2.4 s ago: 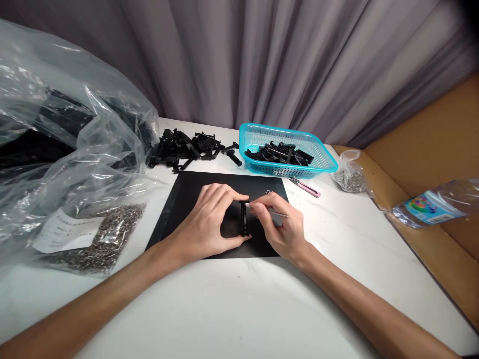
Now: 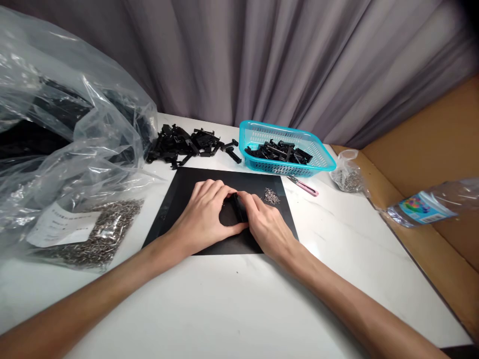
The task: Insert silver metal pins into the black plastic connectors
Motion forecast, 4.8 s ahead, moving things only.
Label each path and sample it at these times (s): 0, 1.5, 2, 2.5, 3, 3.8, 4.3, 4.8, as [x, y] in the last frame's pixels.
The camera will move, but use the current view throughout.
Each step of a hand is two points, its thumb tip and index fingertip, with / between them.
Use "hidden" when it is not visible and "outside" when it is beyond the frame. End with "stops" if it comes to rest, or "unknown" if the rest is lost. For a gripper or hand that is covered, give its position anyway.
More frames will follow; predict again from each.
black plastic connector: [239, 208] [236, 206] [238, 206] [228, 192] [225, 188] [228, 191] [241, 206] [242, 210]
slim silver metal tool: hidden [261, 208] [261, 210] [255, 211] [255, 213] [258, 197] [264, 194] hidden
left hand: [243, 219]/[236, 201] [244, 219]/[236, 195] [243, 219]/[241, 190] [237, 207]/[235, 173] [235, 204]/[227, 168] [244, 207]/[232, 173] [248, 223]/[246, 186] [249, 226]/[248, 191]
right hand: [253, 212]/[236, 197] [251, 203]/[246, 202] [252, 206]/[244, 198] [248, 207]/[241, 201] [246, 209]/[239, 204] [248, 199]/[248, 206] [254, 192]/[251, 193] [249, 197]/[245, 194]

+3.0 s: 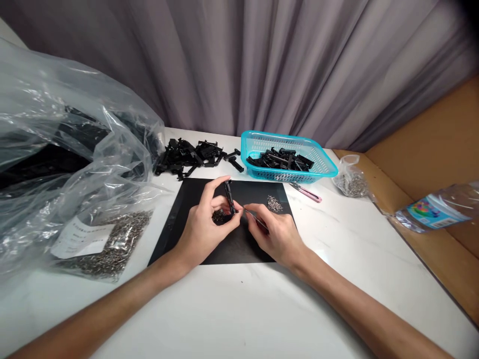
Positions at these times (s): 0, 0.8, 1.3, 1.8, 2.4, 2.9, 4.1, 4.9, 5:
black plastic connector: [230, 197] [233, 200] [245, 215] [247, 219] [248, 220] [247, 221] [248, 224] stops
slim silver metal tool: [259, 221] [262, 206] [268, 202] hidden hidden hidden [265, 197] stops
left hand: [240, 213]/[231, 178] [248, 216]/[236, 183] [253, 231]/[249, 195] [254, 235]/[251, 200] [256, 235]/[251, 203] [255, 235]/[250, 203] [253, 237]/[252, 207] [253, 241]/[254, 211] [252, 242]/[255, 212]
right hand: [251, 217]/[244, 212] [252, 208]/[252, 214] [258, 201]/[254, 202] [253, 205]/[249, 204] [251, 207]/[249, 204] [251, 212]/[244, 209] [249, 205]/[247, 204] [250, 211]/[243, 205] [250, 212]/[244, 205]

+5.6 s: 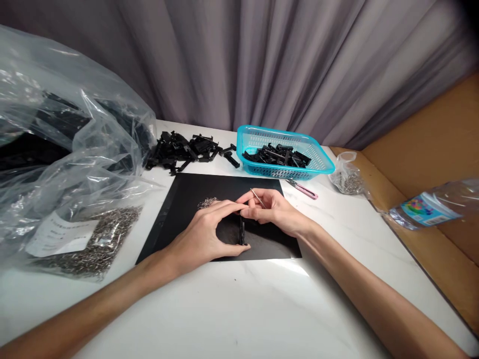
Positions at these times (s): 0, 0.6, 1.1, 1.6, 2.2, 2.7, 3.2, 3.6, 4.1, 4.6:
black plastic connector: [242, 228] [242, 226] [242, 226] [241, 225] [235, 219] [268, 143] hidden hidden hidden hidden
black plastic connector: [232, 160] [232, 160] [232, 160] [232, 160] [232, 160] [232, 160] [220, 158] [210, 171] [192, 169] [182, 167]
slim silver metal tool: [257, 197] [269, 200] [253, 207] [251, 207] [238, 224] [285, 165] hidden hidden hidden [199, 218]
left hand: [247, 244]/[250, 213] [246, 244]/[246, 209] [248, 244]/[245, 209] [247, 244]/[245, 207] [237, 237]/[237, 211] [218, 202]/[218, 206] [195, 177]/[199, 191] [192, 173]/[190, 192] [196, 170]/[191, 179] [193, 168]/[192, 171]
right hand: [241, 215]/[238, 205] [274, 185]/[259, 200] [254, 202]/[249, 210] [251, 206]/[243, 215] [234, 226]/[237, 227] [274, 152]/[267, 147] [228, 179]/[222, 164] [226, 180]/[226, 178] [216, 210]/[208, 205] [184, 230]/[188, 205]

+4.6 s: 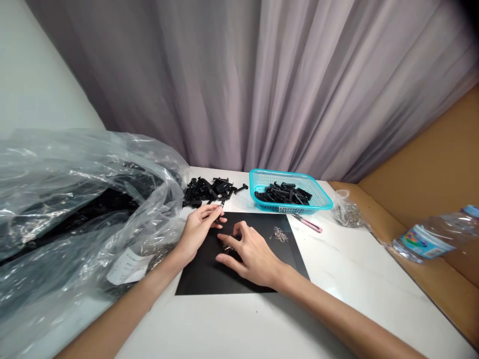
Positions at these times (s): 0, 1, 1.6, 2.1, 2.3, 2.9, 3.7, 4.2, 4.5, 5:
black plastic connector: [219, 207] [224, 210] [224, 208] [223, 207] [224, 206] [226, 210] [246, 225] [246, 228] [244, 237] [254, 237]
slim silver metal tool: [228, 248] [245, 264] [243, 262] [241, 260] [240, 260] [246, 262] [270, 253] [278, 249] stops
left hand: [226, 208]/[222, 208] [231, 211]/[226, 213] [230, 212]/[225, 211] [228, 211]/[223, 210] [229, 212]/[224, 212] [232, 214]/[227, 213] [250, 236]/[247, 219] [250, 234]/[255, 224] [253, 237]/[249, 240] [257, 243]/[264, 237]
right hand: [219, 259]/[219, 237] [238, 268]/[229, 248] [237, 267]/[229, 242] [238, 272]/[230, 248] [238, 272]/[234, 253] [239, 264]/[235, 252] [260, 244]/[252, 240] [263, 243]/[259, 242] [261, 246]/[257, 244] [265, 240]/[260, 241]

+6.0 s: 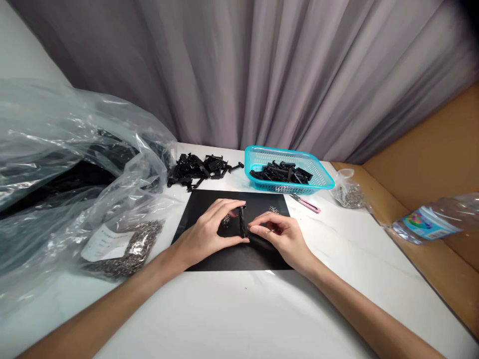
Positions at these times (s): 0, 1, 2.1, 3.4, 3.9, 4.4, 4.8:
slim silver metal tool: [266, 228] [254, 241] [257, 232] [263, 227] [259, 233] [257, 235] [256, 238]
left hand: [245, 237]/[246, 204] [242, 234]/[252, 211] [246, 235]/[257, 212] [246, 241]/[247, 213] stops
right hand: [252, 227]/[250, 229] [252, 242]/[246, 246] [247, 241]/[251, 240] [257, 227]/[256, 234] [255, 232]/[250, 237] [254, 236]/[249, 243] [254, 234]/[251, 243]

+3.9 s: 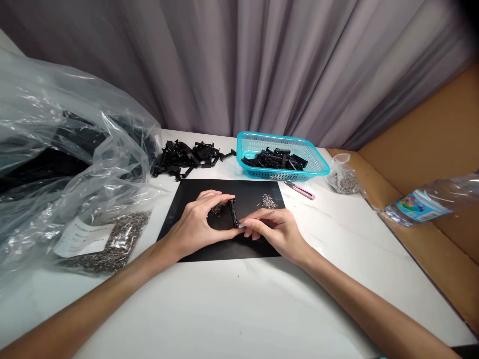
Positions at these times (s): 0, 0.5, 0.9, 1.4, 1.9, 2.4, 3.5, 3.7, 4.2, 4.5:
black plastic connector: [234, 213] [234, 216] [235, 217] [234, 217] [233, 215] [237, 221] [238, 226] stops
slim silver metal tool: [250, 222] [247, 225] [247, 228] [282, 195] [270, 202] [262, 212] [259, 216] [256, 212] [251, 213] [243, 221]
left hand: [235, 225]/[235, 199] [237, 226]/[235, 201] [236, 228]/[237, 201] [238, 231]/[237, 201] [238, 230]/[237, 200] [240, 241]/[240, 206] [243, 248]/[242, 212] [243, 249]/[241, 213] stops
right hand: [245, 222]/[241, 227] [245, 226]/[239, 233] [244, 224]/[242, 233] [280, 190]/[274, 197] [261, 213]/[254, 208] [262, 213]/[258, 215] [251, 218]/[249, 221] [251, 215]/[248, 209] [252, 212]/[243, 207] [250, 218]/[235, 200]

